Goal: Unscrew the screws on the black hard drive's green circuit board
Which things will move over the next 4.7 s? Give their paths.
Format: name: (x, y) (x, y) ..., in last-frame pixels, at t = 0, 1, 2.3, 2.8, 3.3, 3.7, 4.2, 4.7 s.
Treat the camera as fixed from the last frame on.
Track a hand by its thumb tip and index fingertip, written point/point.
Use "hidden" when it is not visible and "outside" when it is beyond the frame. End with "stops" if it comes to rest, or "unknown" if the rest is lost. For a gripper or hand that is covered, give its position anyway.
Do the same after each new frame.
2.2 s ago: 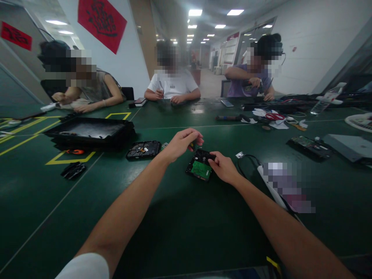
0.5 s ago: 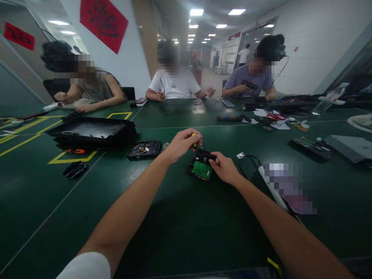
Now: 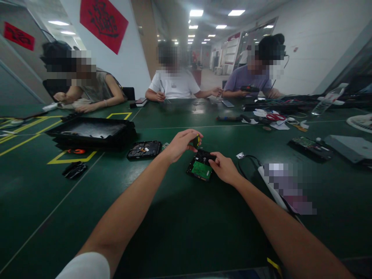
left hand: (199, 133)/(202, 137) (196, 131)/(200, 138) (203, 135)/(200, 139) (205, 138)/(198, 139) (202, 134)/(201, 142) stops

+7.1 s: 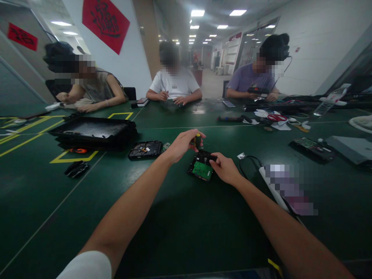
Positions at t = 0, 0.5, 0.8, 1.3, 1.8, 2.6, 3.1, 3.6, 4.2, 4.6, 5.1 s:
left hand: (201, 130)/(204, 138) (205, 136)/(199, 140) (203, 135)/(204, 138) (203, 135)/(204, 139) (205, 136)/(203, 138) (206, 138)/(200, 138) (199, 133)/(203, 137) (199, 135)/(199, 134) (202, 135)/(204, 137) stops

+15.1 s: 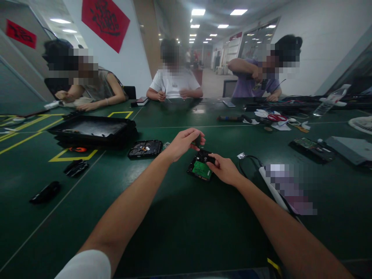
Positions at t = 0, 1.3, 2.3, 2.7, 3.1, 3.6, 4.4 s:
yellow and black screwdriver: (198, 142) (199, 142) (200, 139) (197, 140) (198, 141) (196, 140) (193, 136)
left hand: (201, 130)/(204, 136) (205, 133)/(205, 135) (203, 131)/(205, 134) (202, 132)/(204, 132) (206, 136)/(200, 136) (204, 136)/(204, 133) (201, 131)/(200, 130)

